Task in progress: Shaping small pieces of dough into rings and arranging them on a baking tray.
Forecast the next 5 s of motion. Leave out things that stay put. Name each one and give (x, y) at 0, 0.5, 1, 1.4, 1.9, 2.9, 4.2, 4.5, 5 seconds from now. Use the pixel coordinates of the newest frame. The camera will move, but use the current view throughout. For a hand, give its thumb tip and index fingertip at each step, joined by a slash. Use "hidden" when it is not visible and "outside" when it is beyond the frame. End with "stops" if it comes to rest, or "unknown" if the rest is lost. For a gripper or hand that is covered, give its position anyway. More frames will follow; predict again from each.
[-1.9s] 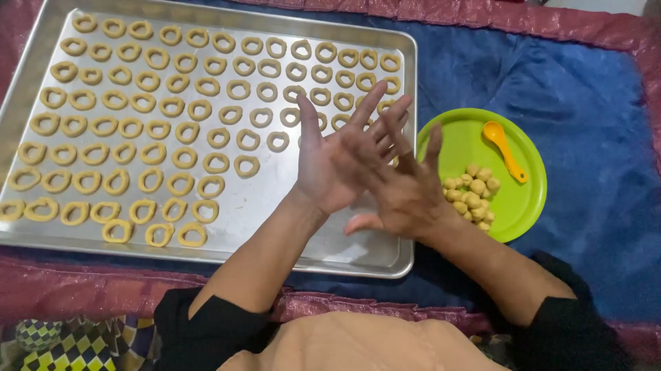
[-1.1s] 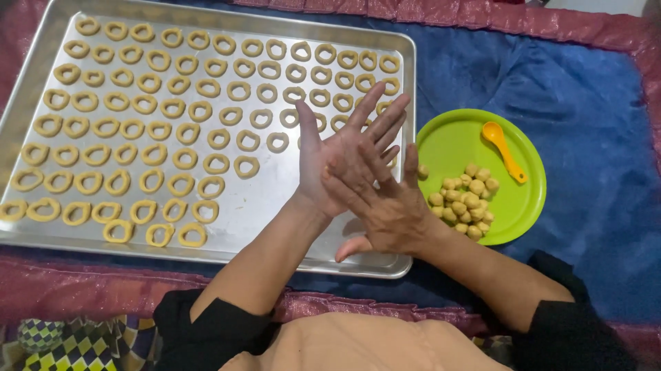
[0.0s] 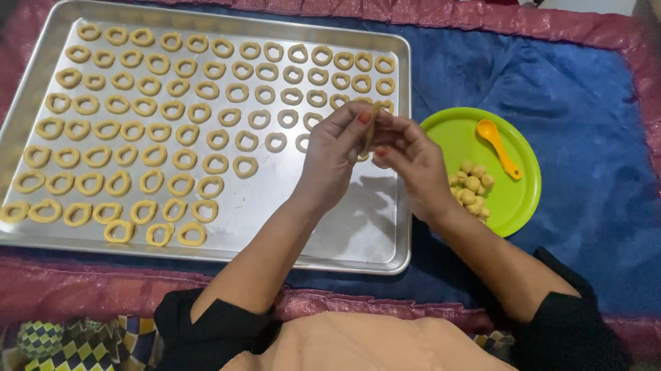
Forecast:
yellow dough piece: (370, 131) (380, 130) (384, 141) (371, 142) (263, 174) hidden (239, 193) stops
left hand: (366, 118)/(379, 118) (366, 113)/(363, 106) (376, 136)/(378, 131) (365, 137)/(370, 129) (254, 173)/(255, 158) (289, 143)/(284, 131) (284, 112)/(363, 78) (288, 113)/(368, 79) (296, 104)/(395, 89)
right hand: (378, 146)/(381, 115) (405, 131)/(404, 117) (395, 134)/(400, 122) (373, 138)/(376, 127) (270, 171)/(270, 162) (342, 153)/(340, 149) (329, 263)/(330, 187) (329, 253)/(331, 178) (372, 205)/(389, 112)

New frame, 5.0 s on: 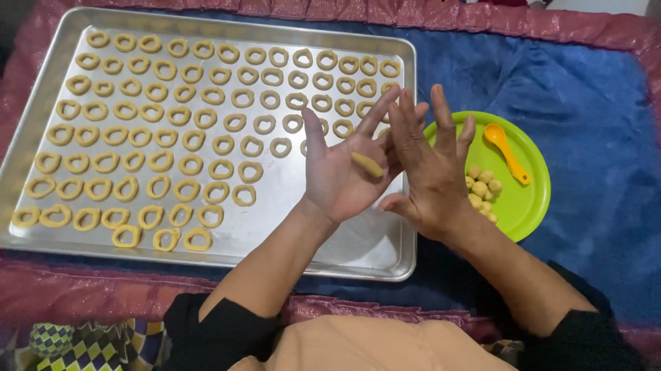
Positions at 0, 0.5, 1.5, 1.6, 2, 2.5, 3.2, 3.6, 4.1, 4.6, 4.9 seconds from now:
yellow dough piece: (367, 164) (336, 170) (353, 160) (354, 160) (355, 163) (358, 166) (353, 163) (350, 161) hidden hidden hidden
left hand: (300, 105)/(398, 89) (294, 106)/(373, 85) (301, 107)/(387, 90) (303, 109)/(386, 91) (307, 107)/(391, 90) (304, 111)/(386, 92) (310, 108)/(385, 96) (311, 108)/(392, 95) stops
right hand: (375, 204)/(392, 111) (338, 246)/(335, 170) (345, 220)/(349, 140) (345, 242)/(338, 163) (347, 258)/(333, 180) (345, 225)/(352, 142) (337, 260)/(328, 182) (341, 227)/(344, 142) (342, 256)/(331, 179) (346, 232)/(345, 146) (348, 235)/(344, 151)

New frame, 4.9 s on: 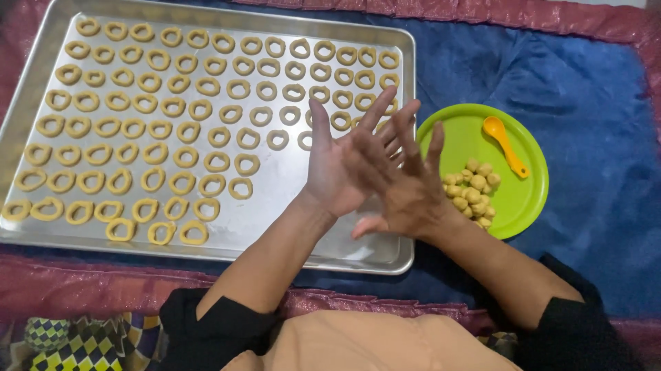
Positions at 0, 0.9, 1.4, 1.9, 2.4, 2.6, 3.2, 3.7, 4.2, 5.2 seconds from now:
yellow dough piece: hidden (383, 157) (373, 130) (401, 135) (394, 144) (392, 141) (284, 175) (257, 199) (255, 207) (250, 227)
left hand: (308, 105)/(395, 90) (364, 112)/(405, 134) (367, 109)/(369, 105) (384, 128)/(384, 119) (390, 139)/(392, 130) (388, 137)/(390, 126) (278, 175)/(277, 157) (248, 199)/(244, 182) (255, 168)/(253, 158) (380, 112)/(424, 110)
right hand: (346, 233)/(343, 148) (392, 141)/(393, 134) (378, 161)/(385, 130) (418, 127)/(414, 116) (402, 134)/(404, 126) (394, 135)/(398, 124) (292, 167)/(293, 161) (260, 193)/(264, 189) (271, 190)/(274, 188) (452, 165)/(457, 149)

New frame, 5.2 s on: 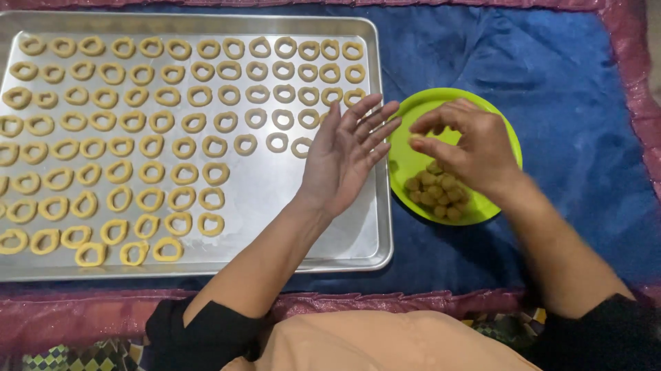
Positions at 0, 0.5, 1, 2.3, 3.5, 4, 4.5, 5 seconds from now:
yellow dough piece: (416, 141) hidden hidden (329, 154) (346, 164) (342, 159) (339, 154) (336, 149)
left hand: (332, 101)/(379, 95) (260, 109)/(334, 74) (260, 111)/(336, 75) (263, 110)/(350, 81) (271, 102)/(375, 81) (266, 104)/(356, 79) (274, 106)/(364, 84) (273, 104)/(365, 81)
right hand: (414, 148)/(417, 131) (319, 251)/(307, 170) (316, 263)/(310, 182) (327, 221)/(327, 138) (358, 205)/(350, 107) (325, 236)/(311, 159) (330, 227)/(330, 134) (332, 218)/(329, 124)

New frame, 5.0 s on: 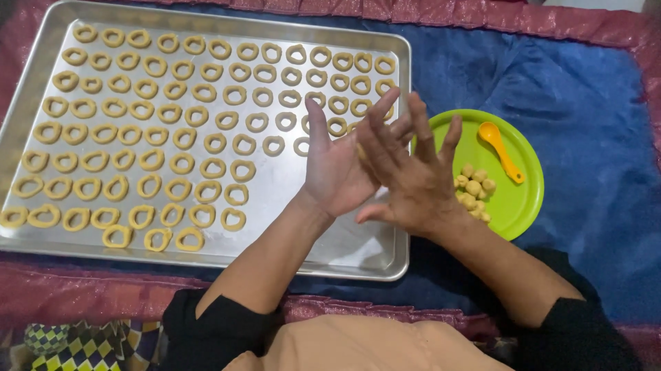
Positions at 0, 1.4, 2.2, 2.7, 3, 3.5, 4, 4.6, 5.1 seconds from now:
yellow dough piece: (362, 153) hidden (381, 171) (379, 136) (371, 138) (393, 132) (395, 138) (373, 145) (278, 199)
left hand: (306, 103)/(397, 90) (309, 105)/(396, 91) (374, 117)/(418, 131) (382, 118)/(393, 112) (377, 113)/(383, 105) (380, 122)/(373, 110) (392, 139)/(390, 124) (370, 146)/(374, 128) (274, 202)/(275, 186)
right hand: (351, 220)/(358, 128) (336, 241)/(335, 160) (389, 145)/(394, 138) (379, 159)/(388, 124) (373, 157)/(389, 135) (411, 134)/(409, 120) (407, 130)/(411, 120) (373, 141)/(381, 131) (284, 194)/(286, 188)

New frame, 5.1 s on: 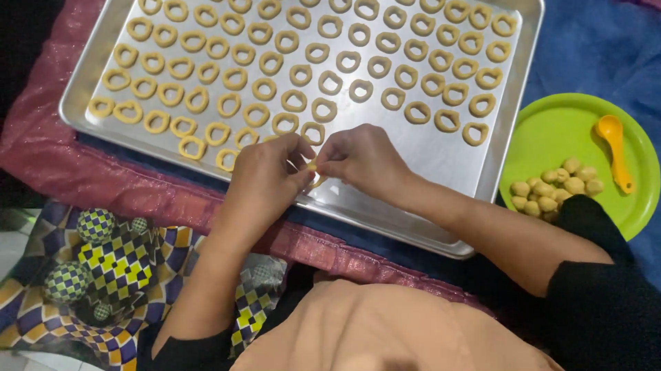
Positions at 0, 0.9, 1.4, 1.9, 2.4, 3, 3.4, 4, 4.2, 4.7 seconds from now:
yellow dough piece: (315, 174) (282, 184) (280, 189) (257, 215) stops
yellow dough piece: hidden hidden hidden hidden (440, 166) hidden hidden hidden (394, 157) (411, 153)
left hand: (310, 177)/(313, 160) (267, 185)/(272, 169) (267, 187)/(273, 188) (380, 169)/(382, 143) (414, 98)/(483, 101) (341, 99)/(428, 53) (335, 93)/(431, 64) (346, 89)/(439, 72) (349, 90)/(444, 75) (351, 88)/(453, 75)
right hand: (321, 169)/(324, 163) (299, 172)/(292, 172) (331, 179)/(327, 177) (498, 190)/(490, 176) (441, 166)/(443, 151) (374, 234)/(392, 150) (359, 232)/(380, 154) (359, 265)/(370, 179) (370, 232)/(397, 139) (384, 201)/(410, 117)

